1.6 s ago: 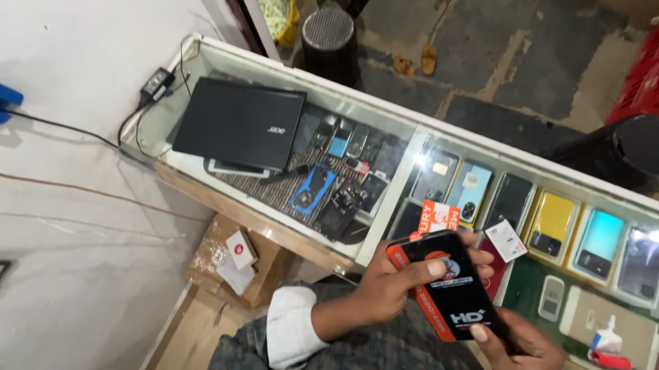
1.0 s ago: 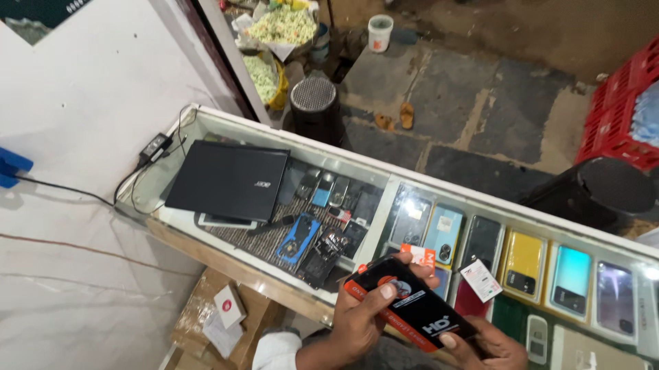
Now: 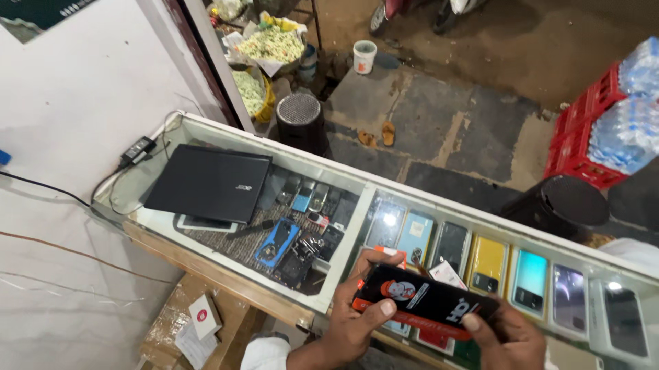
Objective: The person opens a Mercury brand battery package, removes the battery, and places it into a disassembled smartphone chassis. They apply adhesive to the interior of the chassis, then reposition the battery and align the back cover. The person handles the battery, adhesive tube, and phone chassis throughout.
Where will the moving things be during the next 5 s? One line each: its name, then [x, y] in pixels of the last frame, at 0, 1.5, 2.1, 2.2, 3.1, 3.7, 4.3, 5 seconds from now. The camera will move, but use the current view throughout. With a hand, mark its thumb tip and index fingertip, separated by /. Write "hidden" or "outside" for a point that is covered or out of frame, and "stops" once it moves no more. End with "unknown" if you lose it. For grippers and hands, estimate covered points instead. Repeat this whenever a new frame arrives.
smartphone chassis with screen: [424, 302] [436, 318] [435, 313] [435, 311] [431, 298] [427, 306] [428, 316] [407, 344]
left hand: [392, 304]/[403, 267] [390, 322]/[394, 302] [391, 326]/[400, 311] [392, 324]/[401, 307] [391, 309]/[385, 269] [378, 314]/[385, 288] [366, 314]/[374, 289] [339, 298]/[343, 269]
right hand: [472, 317]/[476, 299] [468, 309]/[489, 301] [467, 291]/[482, 283] [467, 287]/[481, 277] [472, 288]/[490, 282] [481, 302]/[496, 308] [482, 329]/[496, 329] outside/[485, 367]

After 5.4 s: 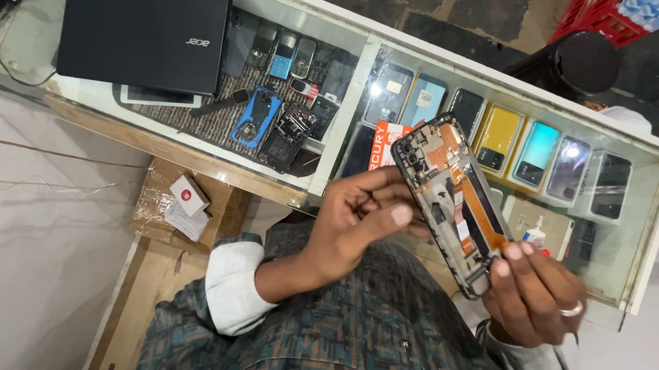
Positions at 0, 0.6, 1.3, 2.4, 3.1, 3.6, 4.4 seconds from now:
smartphone chassis with screen: [455, 206] [424, 191] [429, 226] [427, 215] [428, 210] [421, 229] [427, 237]
left hand: [400, 208]/[424, 182] [398, 154]/[406, 163] [418, 199]/[416, 208] [414, 199]/[406, 213] [413, 202]/[419, 204] [411, 203]/[414, 209] [422, 234]/[422, 231]
right hand: [504, 265]/[503, 256] [452, 247]/[446, 246] [441, 226]/[481, 183] [408, 233]/[434, 231] [409, 224]/[420, 216] [424, 228]/[439, 217] [430, 233]/[437, 232]

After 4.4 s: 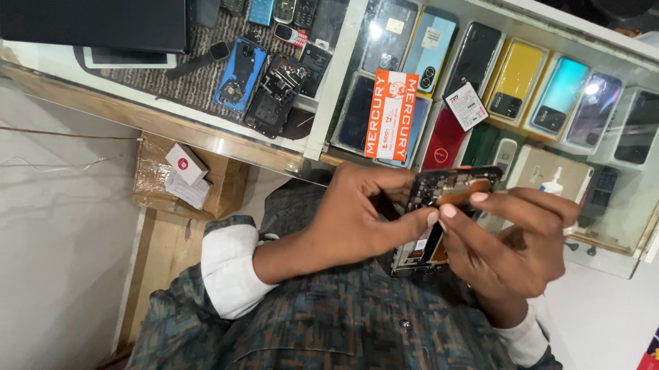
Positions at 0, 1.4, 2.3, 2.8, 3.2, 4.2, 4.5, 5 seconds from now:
smartphone chassis with screen: [438, 216] [498, 254] [493, 267] [486, 266] [482, 263] [474, 247] [475, 239] [455, 222]
left hand: [432, 215]/[432, 210] [444, 268]/[473, 234] [437, 280]/[467, 246] [435, 269]/[464, 245] [434, 268]/[460, 242] [438, 257]/[462, 228] [441, 250]/[460, 223] [438, 236]/[449, 204]
right hand: [441, 210]/[450, 210] [481, 256]/[504, 213] [480, 275]/[495, 232] [461, 262]/[483, 235] [452, 247]/[478, 231] [462, 251]/[479, 221] [456, 241]/[479, 216] [456, 227]/[477, 211]

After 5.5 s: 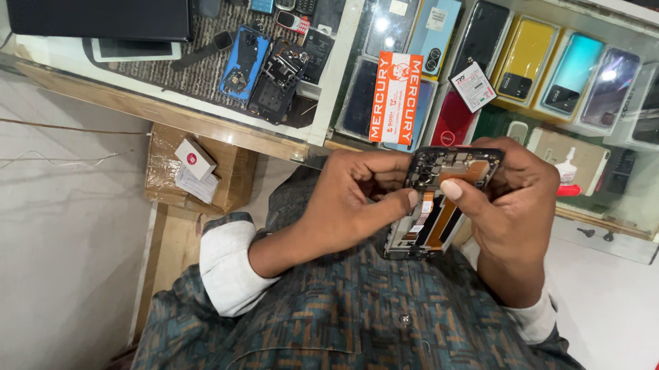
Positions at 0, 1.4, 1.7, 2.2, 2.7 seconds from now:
smartphone chassis with screen: [438, 202] [415, 167] [410, 168] [330, 132] [342, 129]
white-labelled phone battery: [474, 87] [474, 87] [474, 87] [474, 87] [493, 69]
left hand: [417, 195]/[434, 175] [404, 135]/[409, 123] [397, 140]/[401, 124] [300, 107]/[302, 90] [307, 107]/[304, 82]
right hand: [451, 182]/[466, 162] [411, 175]/[425, 128] [399, 176]/[410, 136] [466, 101]/[494, 79] [467, 76]/[500, 46]

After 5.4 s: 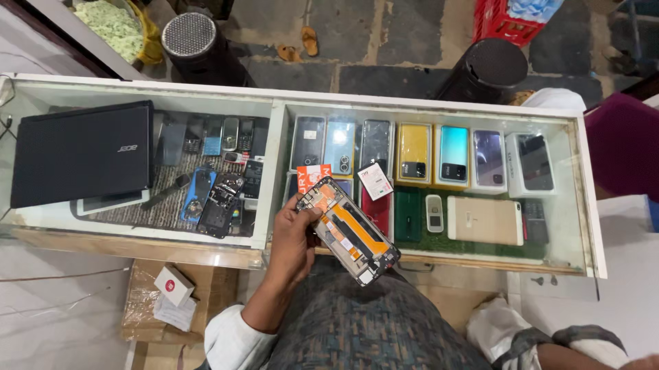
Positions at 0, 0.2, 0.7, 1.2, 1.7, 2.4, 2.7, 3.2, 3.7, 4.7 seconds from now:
smartphone chassis with screen: [347, 230] [354, 226] [381, 206] [383, 198] [384, 200] [382, 204] [381, 207] [381, 203] [382, 203] [376, 205]
white, blue and red adhesive tube: hidden hidden [436, 230] [403, 208] [402, 210] [395, 212] [395, 212] [407, 219] [403, 220] [400, 219]
left hand: [319, 208]/[323, 194] [324, 206]/[327, 191] [361, 191]/[351, 194] [372, 184]/[362, 185] [374, 186]/[362, 188] [373, 190]/[362, 192] [372, 194]/[361, 194] [370, 190]/[360, 191] [373, 189]/[361, 191] [367, 192]/[357, 192]

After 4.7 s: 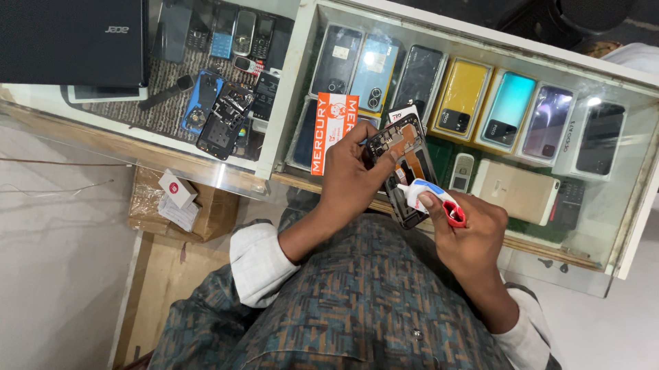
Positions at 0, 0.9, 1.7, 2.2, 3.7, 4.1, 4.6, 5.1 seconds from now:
smartphone chassis with screen: [404, 171] [404, 181] [403, 201] [406, 198] [404, 220] [403, 213] [398, 215] [390, 220]
white, blue and red adhesive tube: [431, 198] [430, 216] [432, 259] [434, 261] [445, 241] [443, 244] [440, 252] [432, 263]
left hand: [397, 153]/[384, 150] [395, 162]/[383, 161] [394, 181]/[379, 183] [398, 179]/[382, 181] [401, 200]/[387, 199] [397, 194]/[386, 191] [392, 195]/[377, 194] [385, 202]/[368, 201]
right hand: [423, 195]/[434, 197] [420, 212]/[435, 216] [425, 254]/[436, 258] [429, 256]/[439, 262] [435, 233]/[449, 246] [435, 237]/[447, 240] [432, 246]/[446, 256] [423, 256]/[437, 265]

